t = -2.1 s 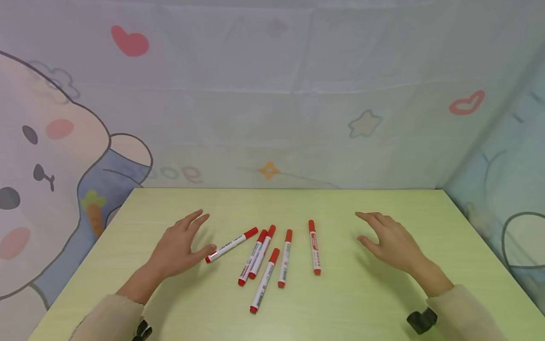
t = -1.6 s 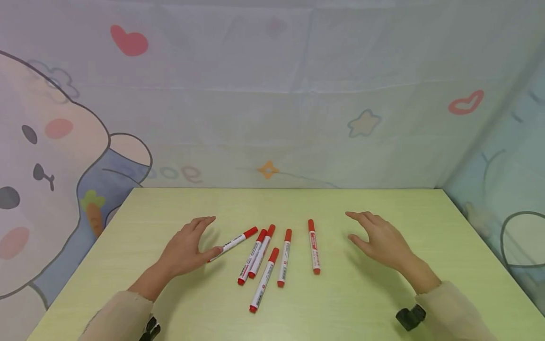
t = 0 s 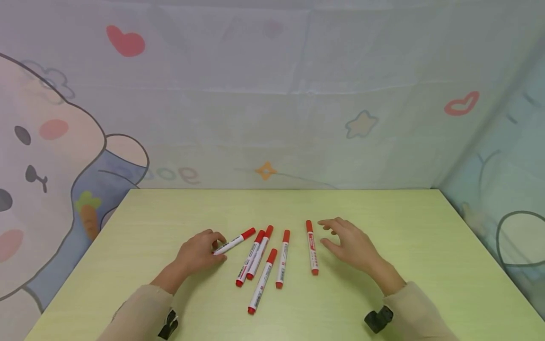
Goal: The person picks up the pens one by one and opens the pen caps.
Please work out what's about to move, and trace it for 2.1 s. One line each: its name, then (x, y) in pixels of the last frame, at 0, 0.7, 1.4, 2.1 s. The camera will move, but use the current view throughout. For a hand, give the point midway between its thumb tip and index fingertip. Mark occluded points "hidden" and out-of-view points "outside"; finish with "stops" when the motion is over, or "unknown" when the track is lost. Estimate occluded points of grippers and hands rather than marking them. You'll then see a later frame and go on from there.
white marker with red end: (228, 246) (228, 246) (237, 238) (252, 240)
red marker cap: (248, 233) (247, 232) (258, 229) (275, 234)
left hand: (227, 246) (227, 245) (233, 239) (246, 240)
right hand: (315, 229) (305, 232) (302, 228) (296, 230)

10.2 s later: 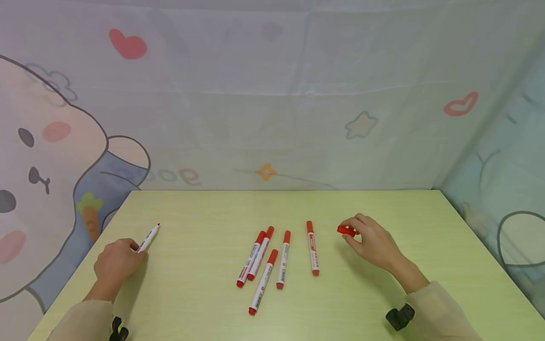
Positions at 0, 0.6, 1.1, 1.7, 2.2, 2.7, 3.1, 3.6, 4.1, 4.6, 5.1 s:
red marker cap: (347, 231) (347, 231) (348, 232) (348, 232) (349, 232) (349, 232) (350, 232) (350, 233) (351, 233) (357, 231) (366, 231)
right hand: (336, 230) (337, 231) (338, 231) (338, 232) (340, 231) (340, 231) (339, 232) (340, 232) (340, 232) (346, 230) (356, 228)

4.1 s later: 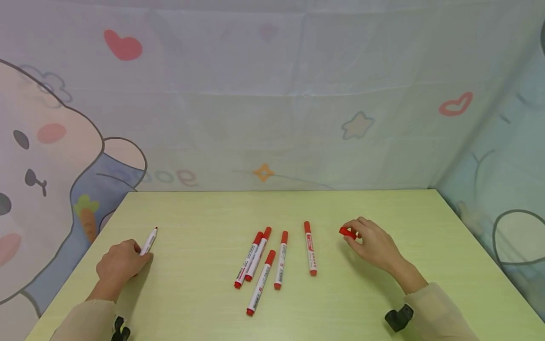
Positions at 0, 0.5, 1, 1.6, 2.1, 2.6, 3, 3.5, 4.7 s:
red marker cap: (348, 233) (354, 231) (363, 231) (371, 227) (372, 226) (371, 228) stops
left hand: (151, 250) (151, 251) (152, 248) (163, 237) (185, 237) (203, 241) (212, 245) (214, 247) (228, 250)
right hand: (338, 232) (343, 230) (354, 228) (361, 225) (362, 225) (362, 226) (361, 226) (361, 225) (361, 215)

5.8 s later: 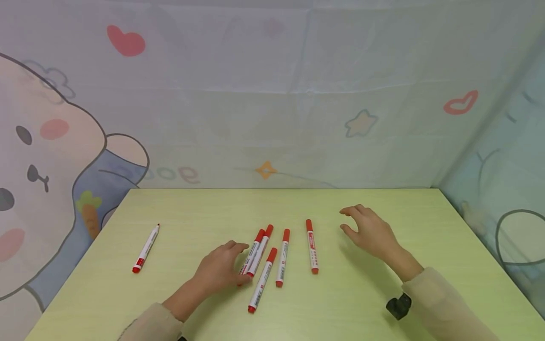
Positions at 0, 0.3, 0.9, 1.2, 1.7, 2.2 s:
white marker with red end: (250, 260) (250, 260) (246, 257) (245, 255) (244, 253) (239, 247)
left hand: (250, 257) (249, 259) (245, 254) (245, 255) (242, 253) (236, 247)
right hand: (335, 218) (331, 220) (322, 224) (316, 228) (312, 231) (311, 232)

